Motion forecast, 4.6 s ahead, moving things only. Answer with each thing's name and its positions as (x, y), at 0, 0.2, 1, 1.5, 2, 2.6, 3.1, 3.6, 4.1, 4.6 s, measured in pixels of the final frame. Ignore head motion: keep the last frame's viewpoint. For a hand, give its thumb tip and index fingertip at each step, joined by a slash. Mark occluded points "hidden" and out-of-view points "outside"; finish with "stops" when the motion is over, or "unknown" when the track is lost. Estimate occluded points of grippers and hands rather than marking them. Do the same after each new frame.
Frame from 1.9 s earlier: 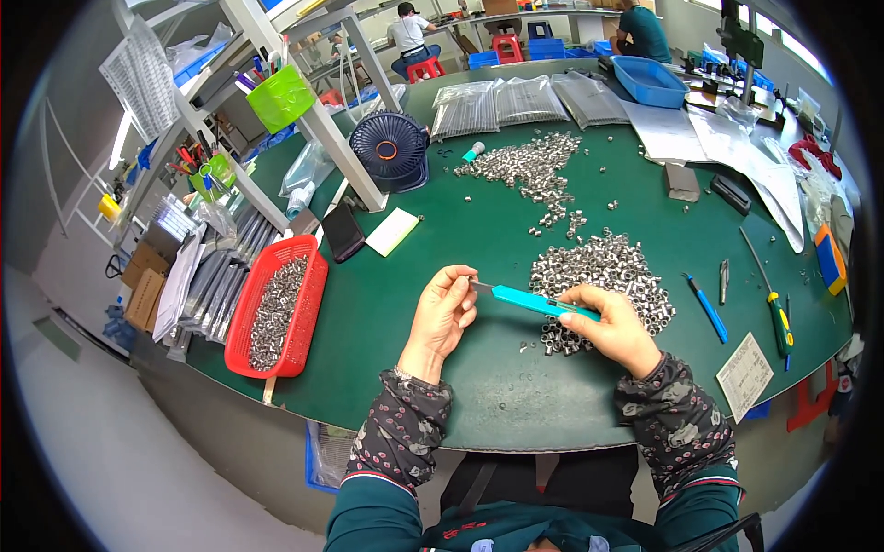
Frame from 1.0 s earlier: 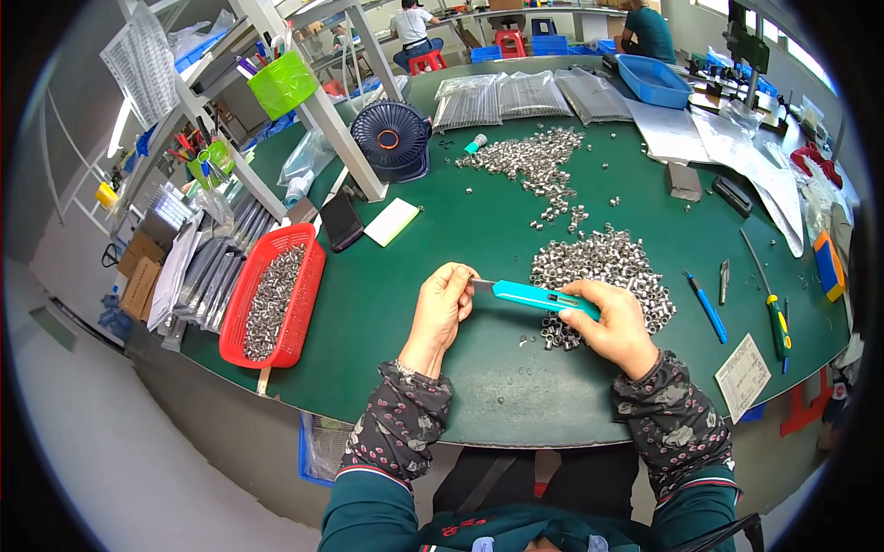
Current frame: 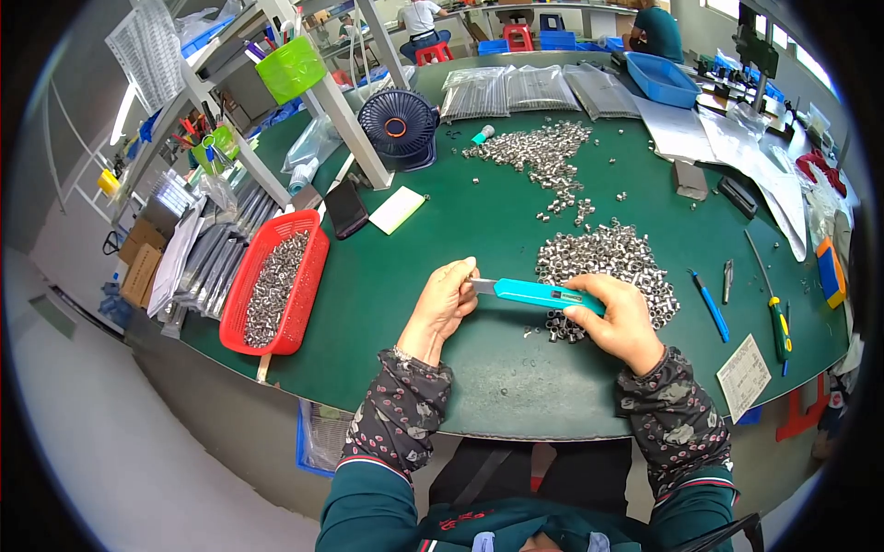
teal utility knife: (544, 294) (543, 296) (557, 261) (559, 262) (551, 281) (539, 286) (543, 288) (539, 288) (543, 289) (553, 273)
small metal ring: (470, 279) (469, 284) (462, 263) (471, 257) stops
left hand: (468, 257)/(471, 279) (474, 266)/(469, 286) (455, 250)/(463, 273) (464, 253)/(475, 253) (460, 254)/(471, 251) (461, 256)/(468, 260) (458, 254)/(465, 253) stops
right hand: (569, 312)/(571, 288) (570, 312)/(573, 287) (590, 288)/(594, 260) (584, 290)/(591, 266) (573, 303)/(577, 281) (567, 309)/(575, 285) (566, 311)/(570, 291) (565, 312)/(573, 290) (564, 313)/(568, 296) (576, 299)/(582, 279)

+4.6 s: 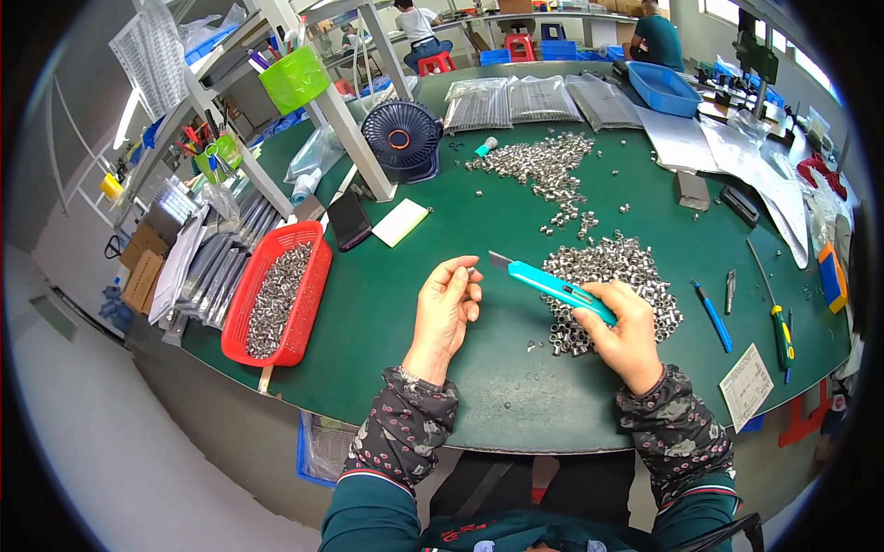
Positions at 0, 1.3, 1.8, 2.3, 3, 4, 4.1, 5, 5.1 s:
teal utility knife: (557, 287) (551, 299) (546, 301) (548, 304) (551, 301) (579, 262) (578, 262) (561, 286) (556, 291)
left hand: (462, 267)/(473, 262) (464, 271)/(469, 267) (471, 275)/(477, 270) (468, 273)/(474, 270) (467, 272)/(473, 269) (496, 278)/(502, 284) (519, 284)/(517, 279) (477, 281)/(479, 272) (468, 279)/(471, 269)
right hand: (579, 313)/(586, 292) (574, 322)/(582, 302) (571, 326)/(578, 303) (570, 326)/(576, 303) (576, 322)/(581, 298) (598, 294)/(609, 272) (598, 295)/(609, 272) (581, 310)/(590, 289) (576, 315)/(583, 294)

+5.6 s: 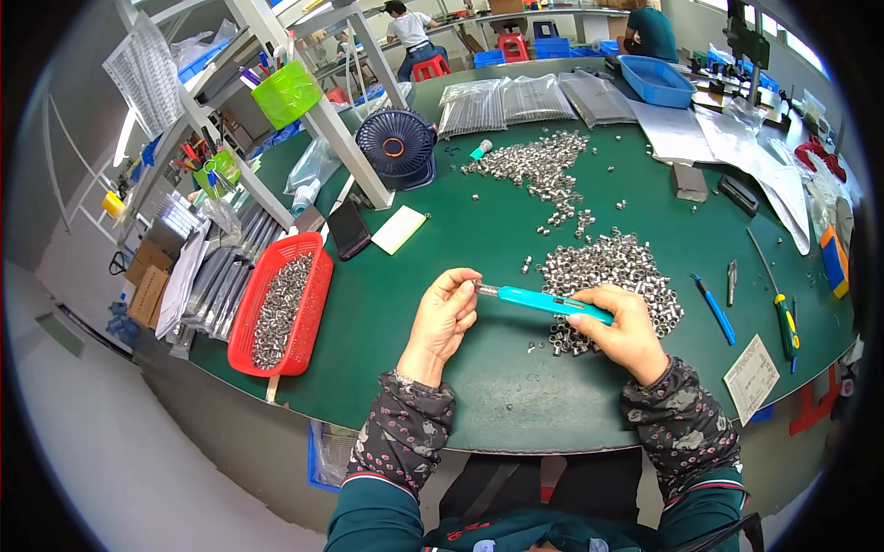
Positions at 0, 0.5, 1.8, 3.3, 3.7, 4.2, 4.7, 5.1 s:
small metal ring: (475, 283) (475, 287) (472, 311) (472, 284) stops
left hand: (470, 282)/(476, 275) (467, 279)/(477, 282) (474, 295)/(468, 314) (462, 280)/(471, 280) stops
right hand: (572, 324)/(576, 303) (575, 323)/(580, 299) (581, 325)/(583, 292) (574, 321)/(579, 297) (573, 323)/(582, 298) (570, 325)/(577, 300) (581, 312)/(588, 286) (572, 325)/(577, 301)

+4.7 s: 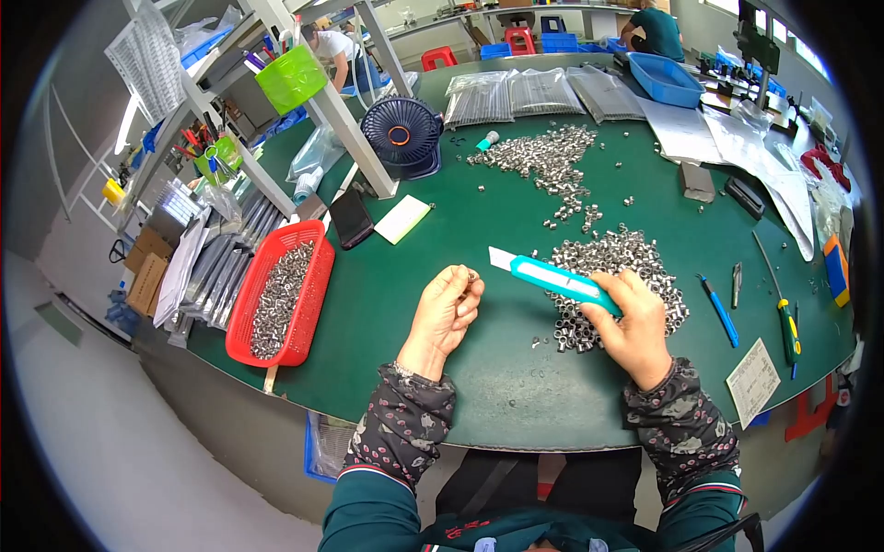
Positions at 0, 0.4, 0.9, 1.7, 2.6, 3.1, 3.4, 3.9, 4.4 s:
teal utility knife: (559, 280) (550, 300) (557, 283) (553, 298) (549, 300) (542, 302) (547, 299) (557, 275) (581, 253)
left hand: (459, 266)/(471, 278) (458, 266)/(469, 275) (459, 268)/(472, 270) (467, 271)/(471, 268) (467, 271)/(469, 267) (469, 271)/(468, 268) (463, 269)/(465, 265) (465, 271)/(469, 269) (511, 261)/(510, 267)
right hand: (586, 308)/(594, 281) (577, 320)/(582, 296) (585, 308)/(595, 281) (577, 317)/(581, 297) (573, 319)/(577, 304) (569, 324)/(583, 302) (572, 322)/(578, 304) (583, 307)/(597, 283) (601, 286)/(614, 267)

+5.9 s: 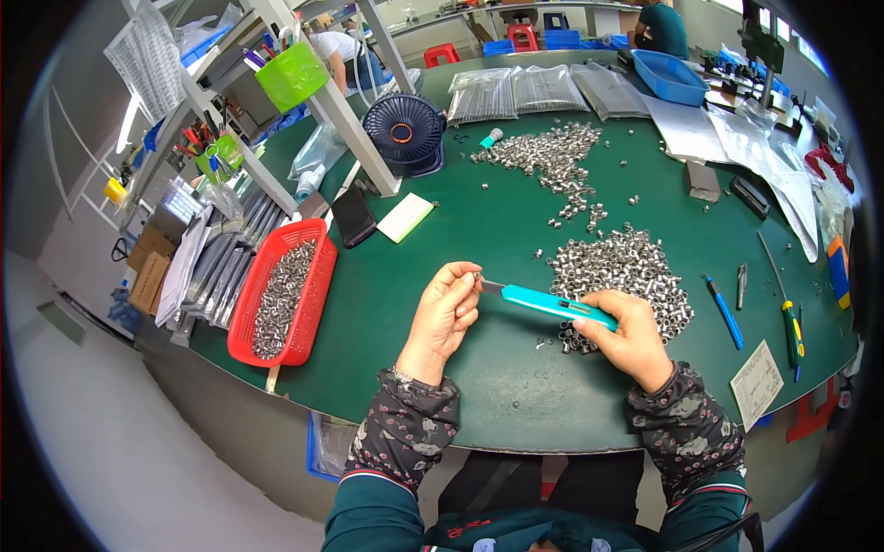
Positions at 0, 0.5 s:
teal utility knife: (552, 305) (563, 285)
right hand: (576, 325)/(582, 307) (587, 312)/(598, 290)

